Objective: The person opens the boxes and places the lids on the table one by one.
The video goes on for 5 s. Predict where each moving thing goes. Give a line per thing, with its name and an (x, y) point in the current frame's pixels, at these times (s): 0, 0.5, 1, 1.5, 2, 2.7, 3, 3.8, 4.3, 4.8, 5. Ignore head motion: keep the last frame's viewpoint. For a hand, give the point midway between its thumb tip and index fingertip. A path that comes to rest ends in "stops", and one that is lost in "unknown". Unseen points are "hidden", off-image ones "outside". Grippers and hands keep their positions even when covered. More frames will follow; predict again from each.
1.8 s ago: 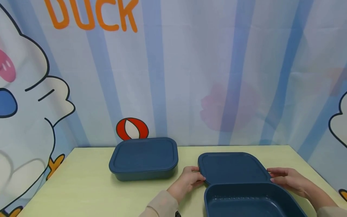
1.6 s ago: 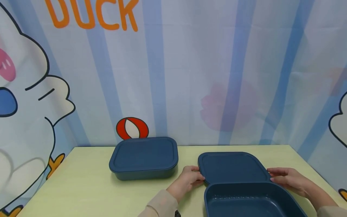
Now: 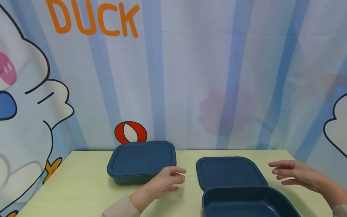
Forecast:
left hand: (184, 171) (165, 171) (134, 169) (101, 162) (105, 155) (112, 152) (113, 151) (116, 151) stops
right hand: (264, 164) (254, 160) (241, 155) (222, 150) (204, 144) (190, 144) (184, 145) (178, 146) (177, 146) stops

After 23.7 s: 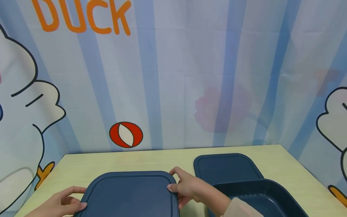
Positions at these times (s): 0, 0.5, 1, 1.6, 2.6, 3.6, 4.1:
dark blue plastic lid: (129, 200) (130, 193) (130, 188) (132, 183) (131, 180) (129, 174) (129, 169)
right hand: (167, 177) (168, 169) (170, 166) (171, 161) (170, 164) (166, 158) (165, 156)

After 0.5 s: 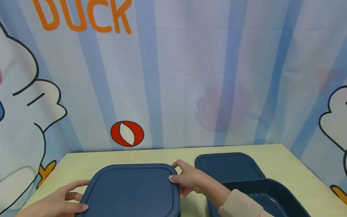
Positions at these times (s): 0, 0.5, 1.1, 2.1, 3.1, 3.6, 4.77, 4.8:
dark blue plastic lid: (131, 192) (131, 187) (133, 182) (132, 179) (130, 173) (130, 168) (132, 160) (132, 160)
left hand: (96, 186) (98, 183) (98, 180) (97, 176) (93, 172) (94, 169) (101, 165) (101, 165)
right hand: (169, 168) (171, 165) (172, 160) (171, 163) (167, 157) (166, 155) (167, 151) (167, 151)

